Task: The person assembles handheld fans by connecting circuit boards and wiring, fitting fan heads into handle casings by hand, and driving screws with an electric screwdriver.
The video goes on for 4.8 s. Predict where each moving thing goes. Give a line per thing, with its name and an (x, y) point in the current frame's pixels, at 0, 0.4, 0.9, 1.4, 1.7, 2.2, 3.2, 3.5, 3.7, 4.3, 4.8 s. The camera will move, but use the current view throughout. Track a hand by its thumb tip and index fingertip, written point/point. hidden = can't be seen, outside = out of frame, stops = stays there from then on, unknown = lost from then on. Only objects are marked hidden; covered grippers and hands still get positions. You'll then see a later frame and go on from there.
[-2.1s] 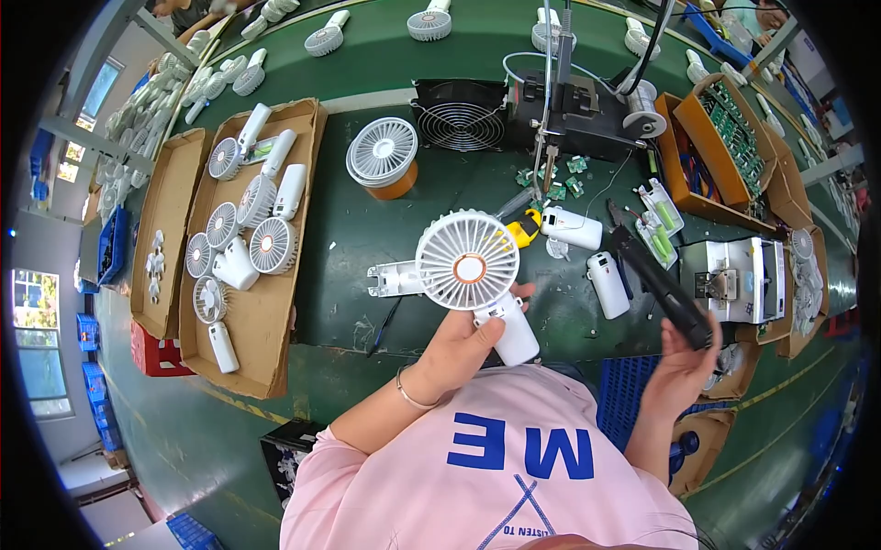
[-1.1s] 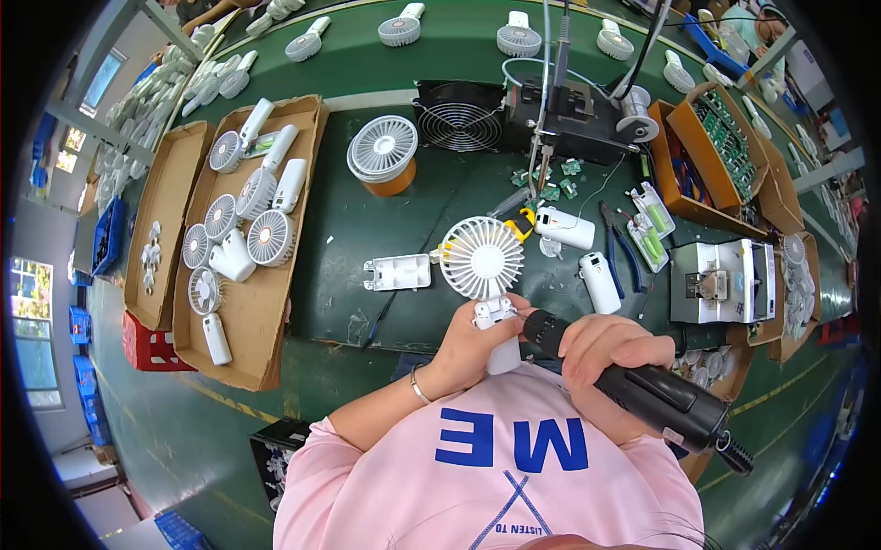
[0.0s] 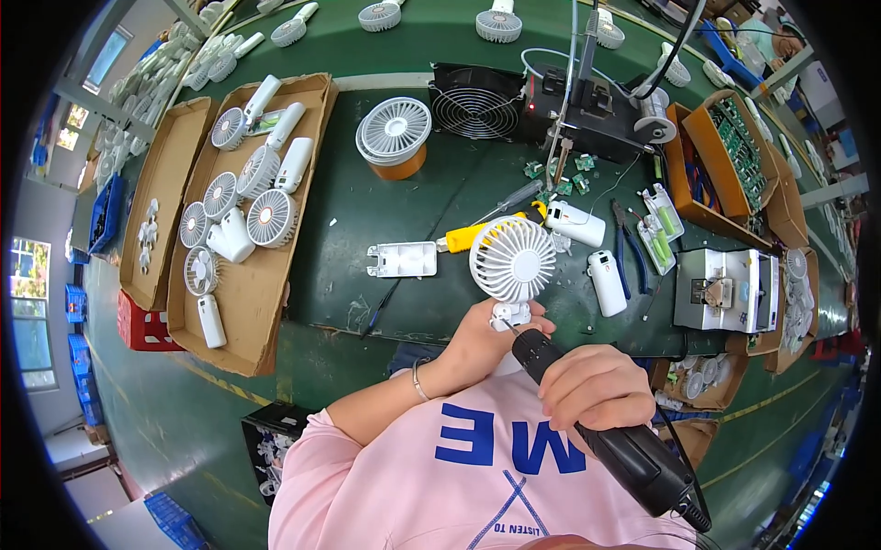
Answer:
black electric screwdriver: (603, 419) (594, 417) (620, 339) (607, 361) (615, 347) (608, 337) (663, 293) (638, 283) stops
white handheld fan: (513, 285) (512, 285) (323, 171) (337, 5) stops
white handheld fan: (242, 126) (242, 126) (242, 126) (242, 126) (242, 126) (245, 107) (415, 216) (464, 264) (476, 279) (484, 283) (475, 289)
left hand: (536, 327)/(538, 313) (533, 327)/(534, 310) (370, 204)/(357, 187) (256, 128)/(255, 124) (233, 121)/(234, 139) (249, 108)/(258, 122) (382, 238)/(416, 233) (469, 278)/(486, 277) (479, 293)/(498, 295) (466, 309)/(504, 277) (493, 346)/(494, 304)
right hand: (567, 436)/(581, 414) (553, 425)/(577, 411) (628, 378)/(597, 312) (567, 345)/(575, 332) (580, 331)/(585, 317) (602, 337)/(586, 305) (673, 298)/(649, 283) (614, 292)/(598, 285) (511, 332)/(514, 311) (509, 337)/(516, 301) (518, 362)/(510, 328)

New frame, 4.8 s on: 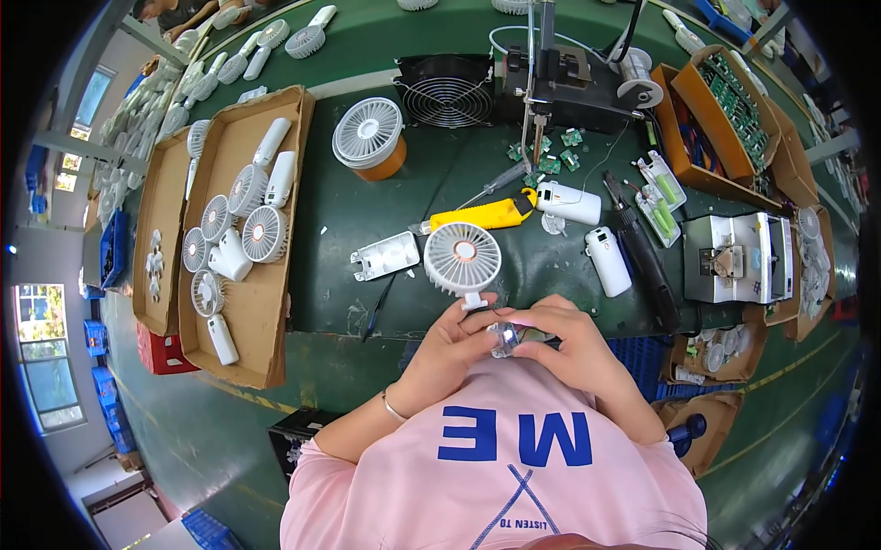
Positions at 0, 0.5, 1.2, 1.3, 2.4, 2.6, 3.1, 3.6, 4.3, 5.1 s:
white handheld fan: (472, 280) (478, 286) (466, 290) (468, 290) (499, 288) (480, 284) (580, 298) (538, 289) (508, 271) (494, 274)
left hand: (494, 338)/(494, 294) (452, 290)/(500, 293) (464, 326)/(473, 275) (463, 326)/(473, 275) (519, 346)/(515, 272) (493, 320)/(522, 270) (525, 338)/(522, 260) (525, 314)/(527, 298) (506, 295)/(527, 301) (492, 292)/(521, 286)
right hand: (522, 352)/(511, 319) (527, 336)/(523, 303) (544, 326)/(556, 305) (544, 326)/(557, 305) (553, 350)/(575, 328) (534, 358)/(548, 335) (563, 324)/(562, 281) (556, 298)/(548, 284) (542, 325)/(544, 293) (528, 308)/(519, 291)

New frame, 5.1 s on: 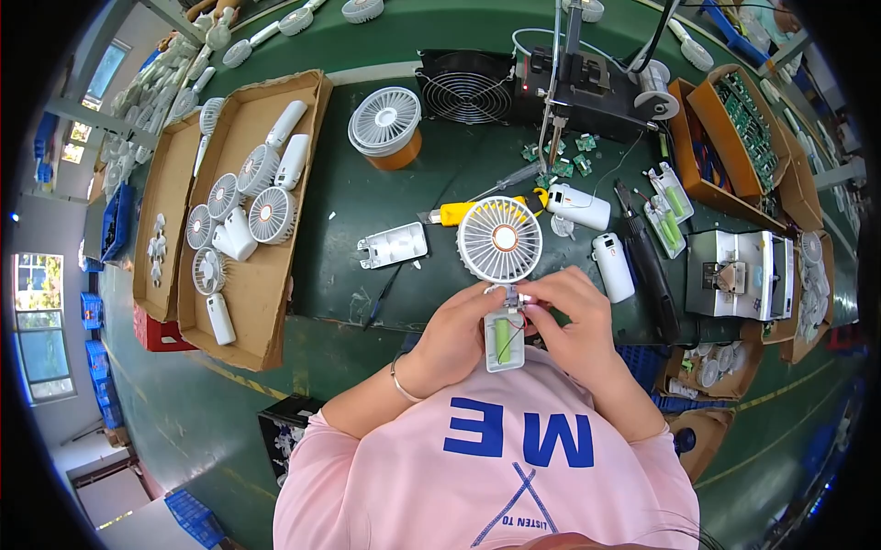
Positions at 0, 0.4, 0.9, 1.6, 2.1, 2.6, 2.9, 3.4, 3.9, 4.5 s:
white handheld fan: (501, 271) (499, 271) (503, 272) (483, 257) (451, 249) (455, 239) (459, 239) (468, 239) (477, 249) (482, 261)
white fan handle cover: (613, 267) (613, 267) (613, 267) (613, 267) (610, 263) (534, 278) (499, 284) (503, 285) (502, 302) (519, 308)
left hand: (498, 288)/(527, 285) (496, 286)/(526, 286) (496, 285)/(524, 287) (492, 280)/(523, 265) (475, 273)/(490, 258) (475, 260)/(489, 237) (496, 267)/(493, 239) (506, 268)/(498, 239) (505, 281)/(505, 249) (522, 308)/(526, 267)
right hand: (532, 307)/(525, 289) (532, 305)/(521, 290) (528, 313)/(515, 294) (514, 309)/(523, 300) (596, 284)/(609, 260) (538, 314)/(555, 271) (505, 317)/(514, 276) (511, 319)/(520, 283) (530, 327)/(533, 293) (531, 315)/(528, 309)

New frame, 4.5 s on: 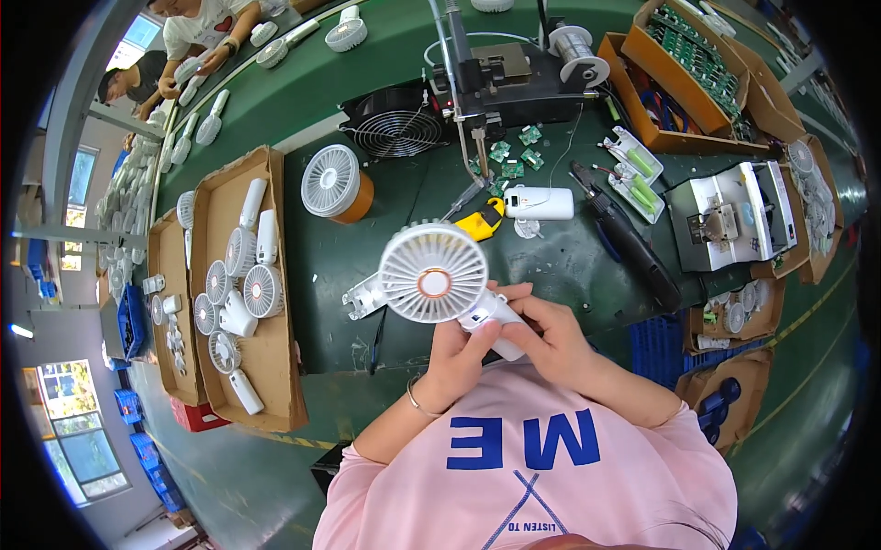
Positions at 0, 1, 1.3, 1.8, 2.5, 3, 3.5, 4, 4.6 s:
black electric screwdriver: (630, 243) (676, 258) (651, 344) (574, 423) (797, 260) (784, 257) (761, 251) (807, 279) (645, 359)
white handheld fan: (449, 289) (467, 284) (472, 285) (475, 300) (507, 305) (503, 301) (507, 299) (515, 296) (524, 292)
white fan handle cover: (493, 324) (489, 338) (494, 332) (498, 339) (514, 356) (512, 350) (512, 348) (518, 346) (525, 344)
left hand: (495, 325)/(494, 281) (493, 328)/(509, 296) (513, 311)/(516, 295) (525, 328)/(524, 304) (536, 337)/(537, 326) (533, 326)/(537, 322) (534, 323)/(537, 321) unknown
right hand: (511, 327)/(508, 320) (766, 269)/(654, 211) (629, 331)/(645, 297) (604, 467)/(579, 435) (828, 294)/(793, 214) (833, 301)/(784, 208) (833, 305)/(785, 212) (836, 362)/(822, 235) (687, 370)/(684, 330)

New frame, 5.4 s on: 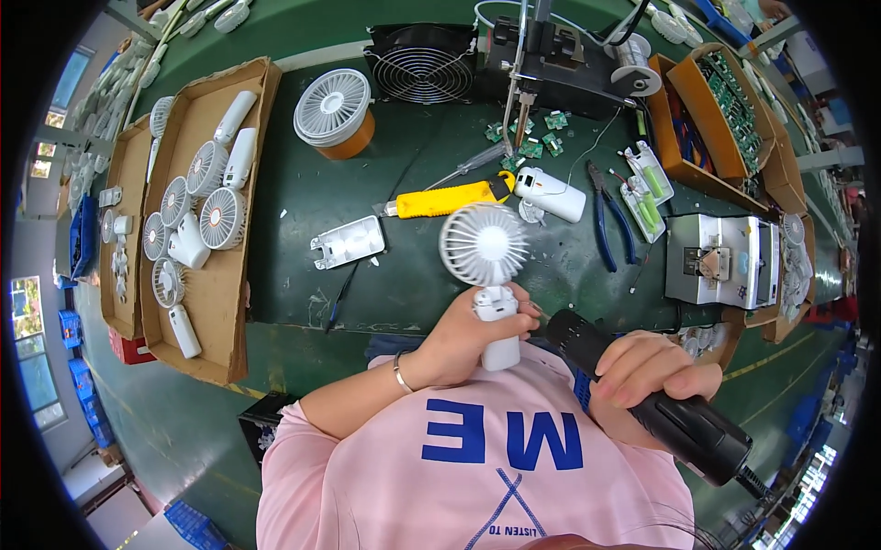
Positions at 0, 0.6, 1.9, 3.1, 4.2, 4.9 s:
black electric screwdriver: (650, 395) (645, 396) (622, 396) (657, 313) (648, 319) (654, 310)
white handheld fan: (490, 275) (483, 284) (490, 290) outside stops
white fan handle cover: (497, 329) (499, 335) (480, 350) (199, 8) stops
white handheld fan: (215, 153) (215, 153) (215, 153) (231, 139) (472, 342) (479, 245)
left hand: (524, 320)/(526, 300) (519, 313)/(518, 296) (506, 334)/(515, 305) (235, 158)/(210, 150) (454, 372)/(491, 332) (484, 303)/(482, 250)
right hand: (673, 434)/(670, 388) (680, 443)/(678, 396) (650, 434)/(642, 401) (699, 359)/(660, 280) (684, 379)/(651, 286) (700, 366)/(655, 272)

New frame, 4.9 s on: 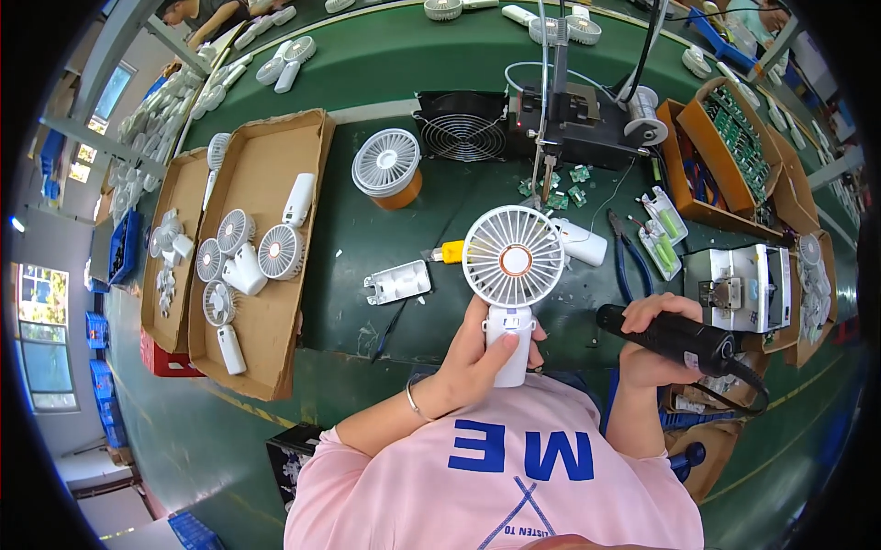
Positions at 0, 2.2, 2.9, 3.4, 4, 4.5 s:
black electric screwdriver: (668, 337) (644, 377) (565, 439) stops
white handheld fan: (512, 285) (511, 299) (544, 354) (464, 315) (436, 282) (477, 285)
small clear-handled screwdriver: (508, 214) (508, 214) (508, 214) (502, 217) (622, 281) (594, 352)
left hand: (516, 334)/(515, 289) (521, 350)/(542, 326) (523, 410)/(538, 396) (503, 375)/(514, 334) (498, 337)/(486, 289) (522, 348)/(509, 294)
right hand: (709, 383)/(666, 302) (652, 378)/(609, 360) (524, 361)/(531, 308) (538, 221)/(530, 199) (638, 288)/(640, 282) (554, 347)/(559, 333)

